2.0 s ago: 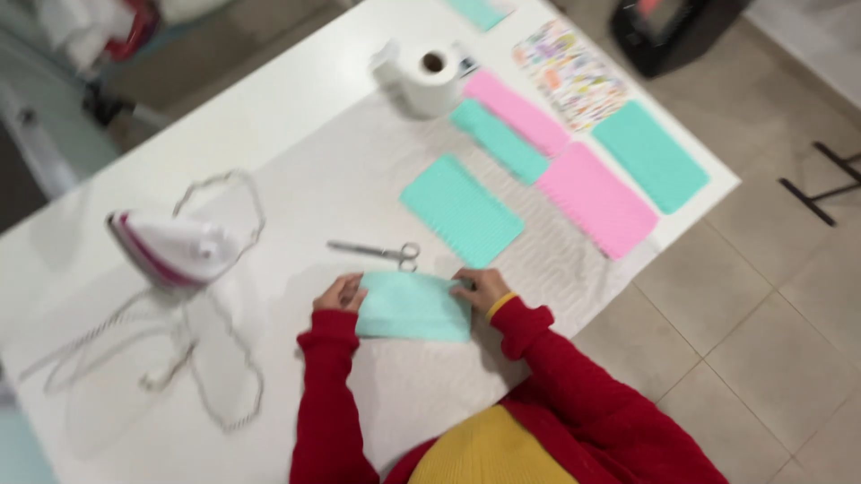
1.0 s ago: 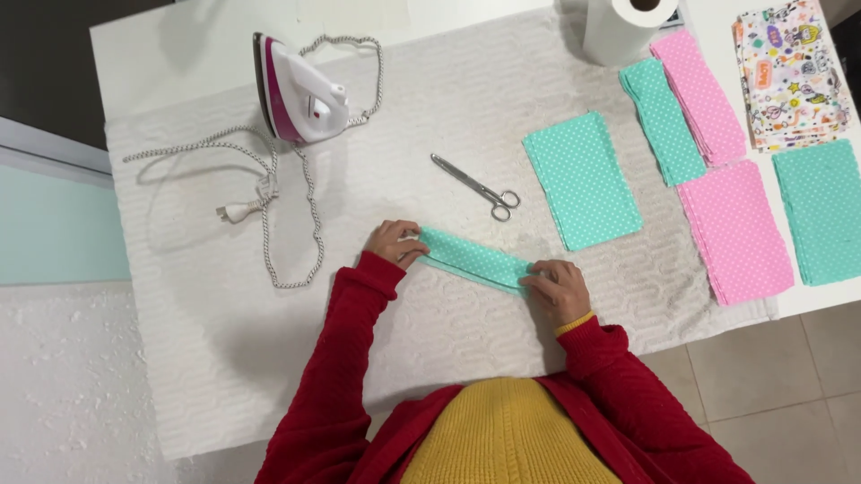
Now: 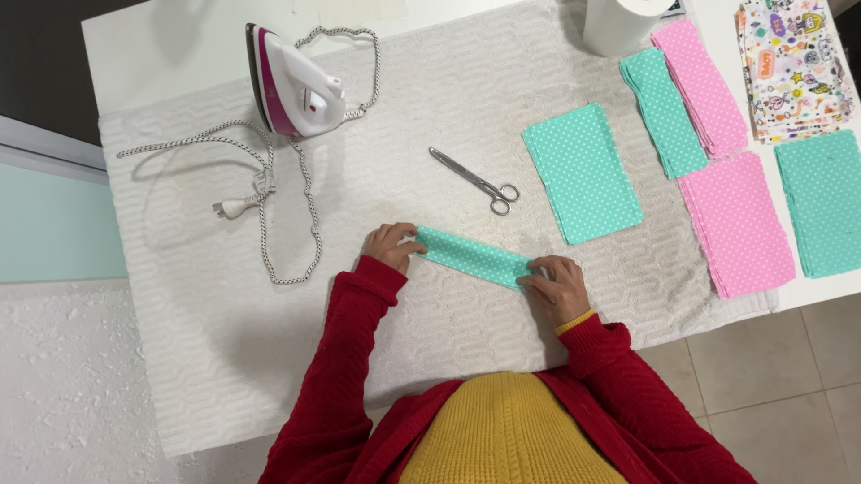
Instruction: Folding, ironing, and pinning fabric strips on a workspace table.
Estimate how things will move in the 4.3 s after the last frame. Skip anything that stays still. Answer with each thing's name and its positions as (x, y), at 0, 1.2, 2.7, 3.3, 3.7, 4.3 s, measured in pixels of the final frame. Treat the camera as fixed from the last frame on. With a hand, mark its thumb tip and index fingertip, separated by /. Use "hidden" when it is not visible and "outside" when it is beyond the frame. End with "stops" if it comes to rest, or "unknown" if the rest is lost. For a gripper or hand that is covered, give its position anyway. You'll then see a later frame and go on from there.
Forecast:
metal scissors: (476, 180) (476, 180) (480, 177) (575, 283) (567, 279) (558, 275)
left hand: (407, 255)/(420, 253) (486, 262)/(426, 240) (499, 280)/(428, 236) stops
right hand: (529, 287)/(522, 281) (517, 294)/(518, 289) (490, 194)/(493, 200) (605, 295)/(591, 310) (595, 276)/(576, 303) (576, 283)/(570, 301)

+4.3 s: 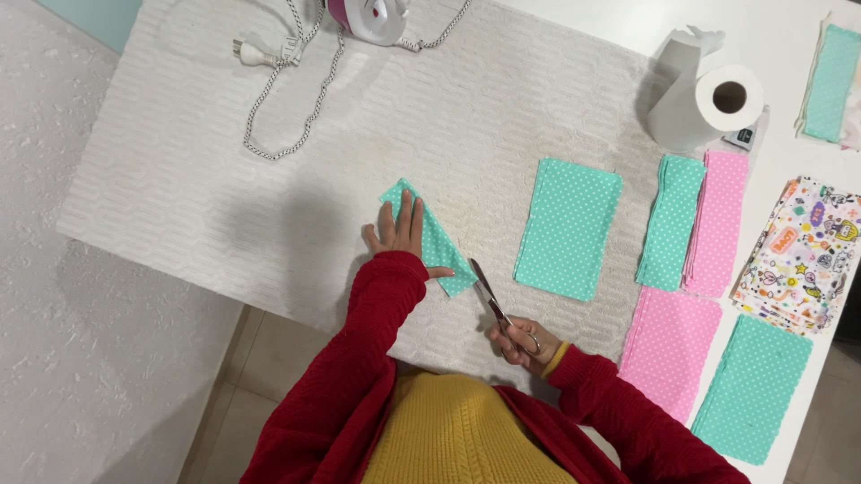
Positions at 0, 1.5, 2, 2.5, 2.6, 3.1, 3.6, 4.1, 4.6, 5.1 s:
metal scissors: (498, 309) (491, 295) (472, 277) (477, 280) (477, 280) (462, 260) (460, 254) (450, 238) stops
right hand: (509, 326)/(494, 337) (499, 315)/(498, 330) (486, 292)/(478, 309) (482, 301)/(479, 310) (481, 299)/(476, 307) (470, 272)/(467, 290) (467, 269)/(467, 285) (456, 255)/(460, 272) (451, 246)/(455, 263) (459, 247)/(463, 266)

